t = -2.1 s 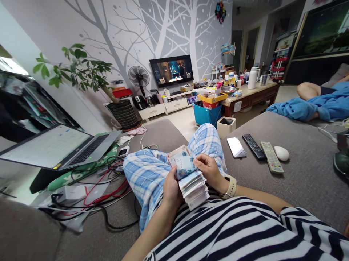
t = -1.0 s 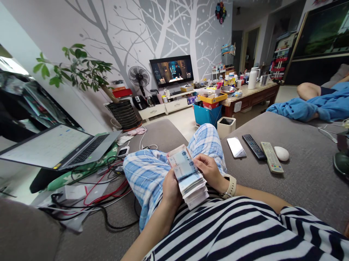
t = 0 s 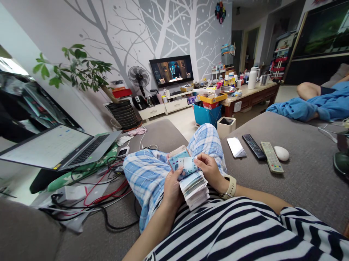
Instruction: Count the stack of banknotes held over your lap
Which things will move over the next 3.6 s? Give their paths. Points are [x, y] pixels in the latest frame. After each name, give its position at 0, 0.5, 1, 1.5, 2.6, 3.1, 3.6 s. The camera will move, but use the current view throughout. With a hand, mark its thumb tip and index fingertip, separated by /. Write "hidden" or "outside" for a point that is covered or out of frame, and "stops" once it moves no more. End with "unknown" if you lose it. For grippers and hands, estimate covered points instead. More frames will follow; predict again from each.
left hand: [185, 167]/[183, 169] [179, 165]/[183, 164] [180, 164]/[184, 163] [179, 164]/[183, 164] [170, 160]/[175, 158] [184, 170]/[188, 171] unknown
right hand: [194, 160]/[198, 165] [194, 160]/[198, 167] [194, 160]/[197, 167] [193, 161]/[196, 167] [183, 172]/[192, 168] [189, 166]/[195, 160] [191, 169]/[196, 162]

